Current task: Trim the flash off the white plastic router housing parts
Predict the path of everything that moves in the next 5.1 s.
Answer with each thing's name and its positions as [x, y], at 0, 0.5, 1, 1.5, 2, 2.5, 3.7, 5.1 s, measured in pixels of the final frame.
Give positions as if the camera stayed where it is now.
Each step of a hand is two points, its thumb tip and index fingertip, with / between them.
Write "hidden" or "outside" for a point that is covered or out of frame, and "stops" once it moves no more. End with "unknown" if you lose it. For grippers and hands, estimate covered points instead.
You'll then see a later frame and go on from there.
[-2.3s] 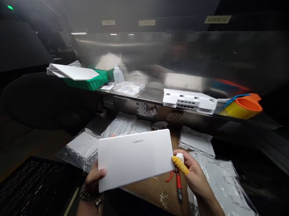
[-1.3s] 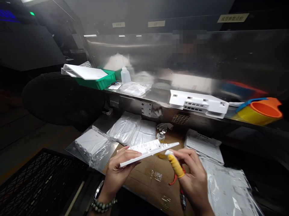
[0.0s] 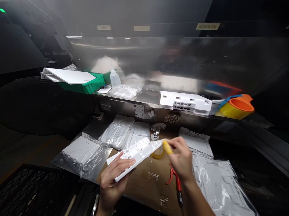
white plastic router housing: [135, 156] [138, 158] [130, 147] [129, 148] [132, 147] [134, 143] [131, 168] [115, 181]
small white wipe: [164, 142] [150, 149] [150, 165] [127, 184] [132, 179] [170, 154] [164, 137] [156, 148]
left hand: [130, 167]/[134, 164] [129, 166]/[129, 161] [108, 141]/[126, 135] [113, 142]/[131, 135] [114, 146]/[127, 136] [108, 143]/[121, 134] [105, 167]/[112, 153] [103, 177]/[95, 167]
right hand: [166, 146]/[163, 143] [155, 154]/[150, 149] [148, 172]/[142, 163] [124, 191]/[118, 185] [126, 189]/[123, 188] [167, 163]/[167, 160] [170, 139]/[167, 137] [154, 144]/[155, 144]

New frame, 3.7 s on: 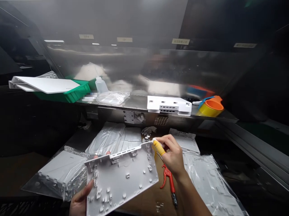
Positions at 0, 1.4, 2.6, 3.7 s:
white plastic router housing: [122, 179] [105, 196] [167, 184] [142, 171]
small white wipe: [154, 140] [148, 153] stops
small clear plastic bag: [131, 138] [131, 138] [128, 146] [122, 146]
left hand: [93, 182]/[101, 165] [91, 195]/[80, 185] [129, 157]/[129, 156] [131, 152]/[135, 143]
right hand: [158, 143]/[156, 141] [146, 149]/[147, 149] [185, 195]/[183, 189] [144, 183]/[147, 180]

